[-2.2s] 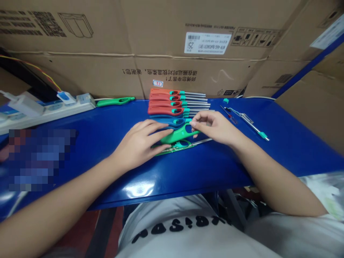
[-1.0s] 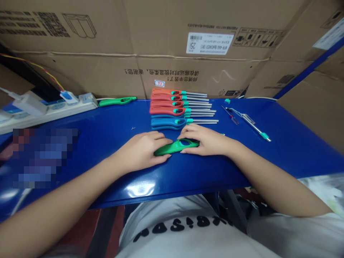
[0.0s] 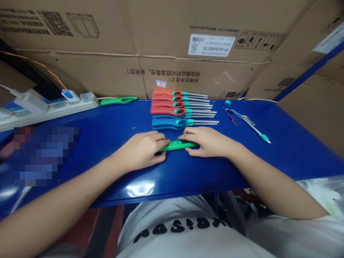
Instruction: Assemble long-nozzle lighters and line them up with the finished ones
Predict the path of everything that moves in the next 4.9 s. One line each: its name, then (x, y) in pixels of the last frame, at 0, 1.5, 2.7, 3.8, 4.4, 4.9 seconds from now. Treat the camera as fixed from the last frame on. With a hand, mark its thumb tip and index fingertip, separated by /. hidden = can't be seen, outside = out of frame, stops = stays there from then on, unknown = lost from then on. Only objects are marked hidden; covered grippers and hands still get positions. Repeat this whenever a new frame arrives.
green long-nozzle lighter: (180, 145) (179, 137) (178, 137) (176, 141) (174, 136) (175, 141)
left hand: (165, 151)/(169, 146) (170, 144)/(164, 142) (169, 143)/(171, 137) (167, 145)/(171, 141) (168, 141)/(171, 137) (170, 145)/(168, 148)
right hand: (187, 150)/(179, 142) (188, 139)/(184, 136) (186, 138)/(184, 136) (183, 142)/(180, 139) (183, 140)/(181, 136) (186, 141)/(185, 142)

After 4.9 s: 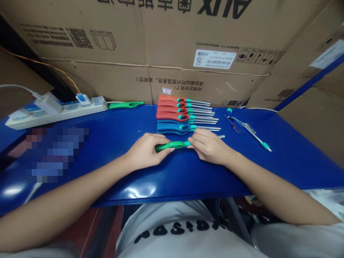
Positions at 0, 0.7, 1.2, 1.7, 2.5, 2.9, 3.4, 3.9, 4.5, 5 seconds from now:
green long-nozzle lighter: (178, 145) (179, 147) (184, 152) (186, 152) (191, 152) (185, 155) (183, 154) (191, 151) stops
small red-handled screwdriver: (234, 126) (234, 126) (234, 126) (231, 121) (249, 97) (160, 129) (154, 126) (197, 114) (196, 121) (195, 122)
left hand: (174, 149)/(172, 152) (172, 150)/(173, 149) (175, 157)/(179, 147) (170, 156)/(173, 151) (173, 158)/(180, 149) (176, 162)/(182, 152) (174, 162)/(178, 154) (176, 145)/(172, 141) (173, 141)/(174, 140) (174, 143)/(175, 142)
right hand: (189, 146)/(188, 147) (187, 148)/(187, 151) (197, 153)/(201, 152) (228, 125)/(234, 126) (252, 96)/(245, 95) (163, 128)/(162, 133) (154, 125)/(155, 130) (201, 101)/(201, 113) (199, 107)/(198, 118) (199, 107)/(198, 119)

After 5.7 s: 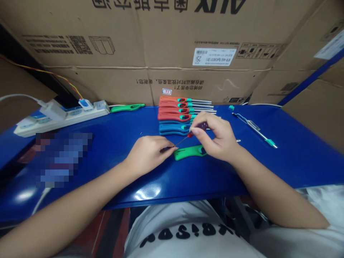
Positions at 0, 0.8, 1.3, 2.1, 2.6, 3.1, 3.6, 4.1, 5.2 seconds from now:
green long-nozzle lighter: (192, 151) (188, 152) (184, 153) (183, 155) (186, 155) stops
small red-handled screwdriver: (192, 133) (186, 131) (183, 134) (181, 136) (184, 137) (182, 139) (182, 136) (181, 139) (184, 140)
left hand: (176, 148)/(175, 149) (180, 153)/(179, 154) (181, 162)/(184, 152) (181, 160)/(181, 155) stops
right hand: (191, 129)/(192, 133) (183, 138)/(178, 113) (182, 140)/(174, 118) (180, 139)/(170, 124) (178, 140)/(171, 129) (180, 137)/(172, 127) (182, 134)/(171, 123) (181, 139)/(171, 131) (184, 136)/(172, 123)

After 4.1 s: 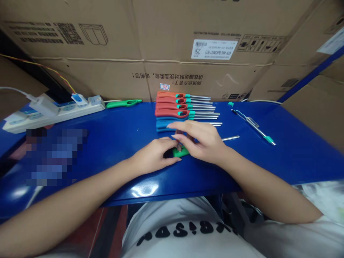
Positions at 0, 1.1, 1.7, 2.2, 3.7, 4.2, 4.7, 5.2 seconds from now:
green long-nozzle lighter: (183, 152) (184, 152) (183, 153) (184, 152) (181, 153) (191, 146) (192, 146) (181, 125)
small red-handled screwdriver: (178, 135) (181, 137) (180, 137) (181, 134) (178, 139) (237, 90) (234, 110) hidden
left hand: (180, 159)/(180, 154) (181, 160)/(180, 154) (180, 159)/(180, 154) (180, 160)/(180, 154) (181, 158)/(184, 151) (174, 155)/(176, 144) (175, 149)/(179, 141) (163, 127)/(166, 117)
right hand: (178, 136)/(168, 127) (181, 133)/(169, 119) (178, 136)/(169, 132) (176, 135)/(169, 128) (177, 141)/(169, 140) (230, 94)/(230, 84) (236, 114)/(231, 112) (219, 110)/(221, 117)

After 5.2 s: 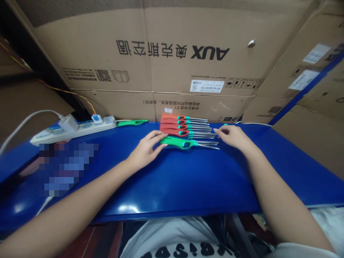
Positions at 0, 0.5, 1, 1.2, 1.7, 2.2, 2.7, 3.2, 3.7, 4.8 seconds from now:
green lighter shell half (cover): (132, 123) (132, 123) (132, 123) (139, 121) (141, 117) (191, 163) (183, 167) (185, 157) (188, 156) (182, 156)
green lighter shell half (base): (132, 125) (132, 125) (132, 125) (139, 123) (141, 119) (191, 162) (188, 154) (185, 174) (188, 173) (179, 169)
metal nozzle with teal collar and wires: (254, 151) (254, 151) (254, 151) (254, 151) (254, 151) (254, 151) (254, 151) (254, 151) (253, 149) (214, 128)
left hand: (166, 144)/(169, 136) (165, 142)/(164, 136) (148, 129)/(150, 122) (136, 128)/(139, 120) (139, 118)/(138, 118) (178, 163)/(180, 160) (174, 171)/(181, 149) (177, 166)/(178, 154) (182, 181)/(181, 172) (169, 173)/(172, 168)
right hand: (215, 131)/(218, 137) (209, 140)/(214, 139) (210, 131)/(210, 133) (208, 132)/(208, 133) (211, 130)/(209, 131) (186, 168)/(185, 157) (197, 152)/(204, 154) (193, 169)/(209, 170) (240, 138)/(242, 138) (217, 132)/(216, 130)

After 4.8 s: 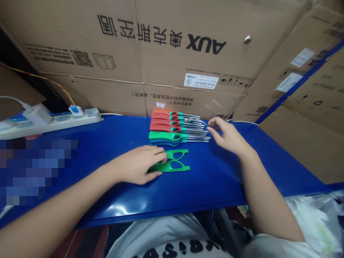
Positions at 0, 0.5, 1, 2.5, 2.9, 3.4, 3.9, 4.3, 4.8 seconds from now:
metal nozzle with teal collar and wires: (207, 125) (190, 139) (187, 142) (186, 164) stops
left hand: (159, 172)/(162, 167) (162, 166)/(159, 162) (163, 150)/(166, 135) (164, 163)/(163, 163) (163, 164)/(163, 166) (162, 165)/(163, 166) (164, 172)/(163, 166) (162, 171)/(164, 166) (165, 167)/(165, 162)
right hand: (209, 129)/(209, 127) (191, 143)/(190, 141) (188, 145)/(186, 143) (190, 165)/(191, 166) (191, 162)/(194, 167) (190, 163)/(192, 166) (184, 167)/(184, 163) stops

